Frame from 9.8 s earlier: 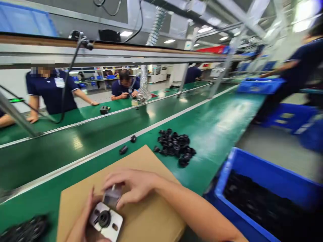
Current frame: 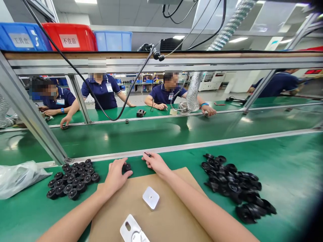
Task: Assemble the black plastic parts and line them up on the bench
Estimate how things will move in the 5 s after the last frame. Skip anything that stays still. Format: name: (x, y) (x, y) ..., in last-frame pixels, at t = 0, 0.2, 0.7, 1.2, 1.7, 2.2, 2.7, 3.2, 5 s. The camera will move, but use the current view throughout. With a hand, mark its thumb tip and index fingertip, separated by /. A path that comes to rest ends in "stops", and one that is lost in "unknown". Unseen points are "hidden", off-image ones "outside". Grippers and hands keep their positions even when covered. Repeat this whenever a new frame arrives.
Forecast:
black plastic cap: (147, 155) (143, 152) (139, 156) (136, 161) (135, 163) (134, 164) (133, 164) (134, 165) (151, 157)
round black plastic part: (127, 167) (129, 167) (134, 169) (131, 166) (132, 168) (132, 168) (130, 168) (130, 168) (152, 157)
left hand: (128, 170)/(128, 159) (129, 170)/(129, 165) (135, 172)/(134, 167) (132, 168)/(133, 162) stops
right hand: (141, 154)/(144, 155) (140, 152)/(140, 151) (139, 159)/(138, 154) (136, 167)/(135, 160) (134, 169)/(134, 162) (134, 170)/(133, 162) (137, 167)/(132, 162) (136, 169)/(135, 160) (160, 155)/(161, 149)

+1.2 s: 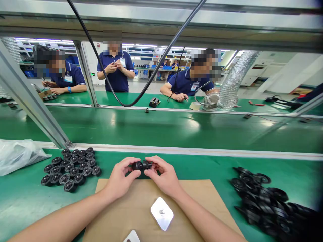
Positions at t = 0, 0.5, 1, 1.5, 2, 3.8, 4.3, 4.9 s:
black plastic cap: (147, 165) (146, 168) (145, 169) (143, 169) (143, 169) (169, 164) stops
round black plastic part: (138, 166) (139, 168) (139, 168) (137, 167) (137, 168) (167, 160) stops
round black plastic part: hidden hidden hidden hidden hidden hidden (121, 165) (136, 168)
right hand: (145, 170)/(145, 160) (143, 173)/(144, 164) (143, 174)/(143, 164) (146, 171)/(141, 164) (145, 172)/(145, 162) (178, 160)/(179, 152) (236, 166)/(246, 167) (210, 154)/(213, 146)

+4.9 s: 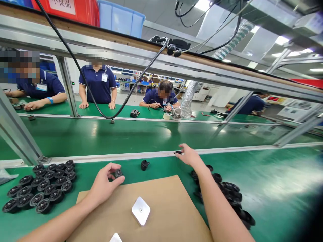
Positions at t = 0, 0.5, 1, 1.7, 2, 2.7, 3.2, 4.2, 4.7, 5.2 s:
round black plastic part: (118, 173) (117, 170) (118, 171) (118, 173) (118, 173) (119, 172) (120, 173) (124, 168) (132, 165) (132, 165)
black plastic cap: (179, 152) (128, 168) (126, 170) (124, 171) (124, 171) (126, 171) (128, 172) (130, 165) (131, 168) (131, 168)
left hand: (123, 176)/(121, 172) (121, 174)/(121, 164) (122, 175)/(122, 165) (121, 176)/(123, 164) (121, 176)/(123, 165) (122, 177)/(124, 167) (121, 177)/(124, 167) (118, 175)/(120, 160) (84, 156)/(79, 158) unknown
right hand: (176, 154)/(178, 148) (130, 170)/(128, 155) (127, 173)/(124, 160) (125, 174)/(120, 168) (126, 174)/(120, 169) (125, 175)/(120, 168) (125, 173)/(123, 173) (128, 168)/(126, 165) (165, 154)/(166, 153) (188, 169)/(193, 169)

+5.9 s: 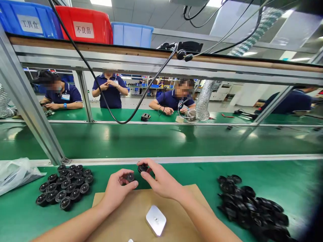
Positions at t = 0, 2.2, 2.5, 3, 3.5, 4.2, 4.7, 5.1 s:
round black plastic part: (130, 177) (127, 175) (129, 177) (130, 175) (129, 173) (132, 177) (143, 177) (142, 176)
black plastic cap: (143, 168) (136, 175) (138, 176) (137, 174) (137, 173) (138, 177) (147, 178) (142, 181)
left hand: (136, 181)/(135, 174) (134, 181)/(132, 172) (135, 180)/(135, 172) (133, 180)/(134, 172) (133, 178)/(133, 170) (135, 181)/(135, 172) (125, 183)/(134, 170) (100, 166)/(94, 170)
right hand: (144, 172)/(138, 166) (134, 180)/(141, 181) (138, 181)/(140, 179) (137, 179)/(134, 175) (140, 179)/(135, 173) (138, 170)/(144, 183) (141, 180)/(143, 180) (178, 159)/(183, 160)

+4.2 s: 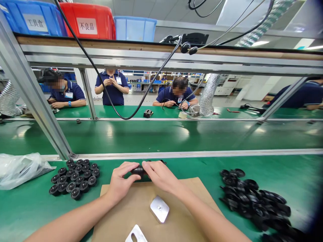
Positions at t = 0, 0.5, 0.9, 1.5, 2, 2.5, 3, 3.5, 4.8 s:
round black plastic part: (137, 171) (147, 171) (146, 170) (146, 170) (146, 170) hidden hidden hidden hidden
black plastic cap: (143, 171) (151, 172) (146, 174) (146, 174) (146, 174) hidden hidden hidden hidden
round black plastic part: hidden hidden hidden (130, 173) (138, 174) (141, 176) (137, 172) stops
black plastic cap: hidden hidden hidden (207, 168) (195, 161) (149, 173) (144, 170) stops
left hand: (139, 174)/(140, 166) (130, 176)/(139, 165) (106, 160)/(100, 164) (132, 173)/(133, 164) (144, 178)/(142, 171) (144, 181)/(145, 172) (140, 176)/(141, 166) (138, 173)/(140, 161) (139, 174)/(140, 165)
right hand: (142, 164)/(148, 176) (145, 173)/(147, 173) (181, 154)/(187, 155) (205, 162)/(211, 164) (189, 164)/(192, 162) (147, 185)/(149, 172) (145, 176)/(142, 168) (146, 173)/(141, 169) (142, 175)/(145, 171)

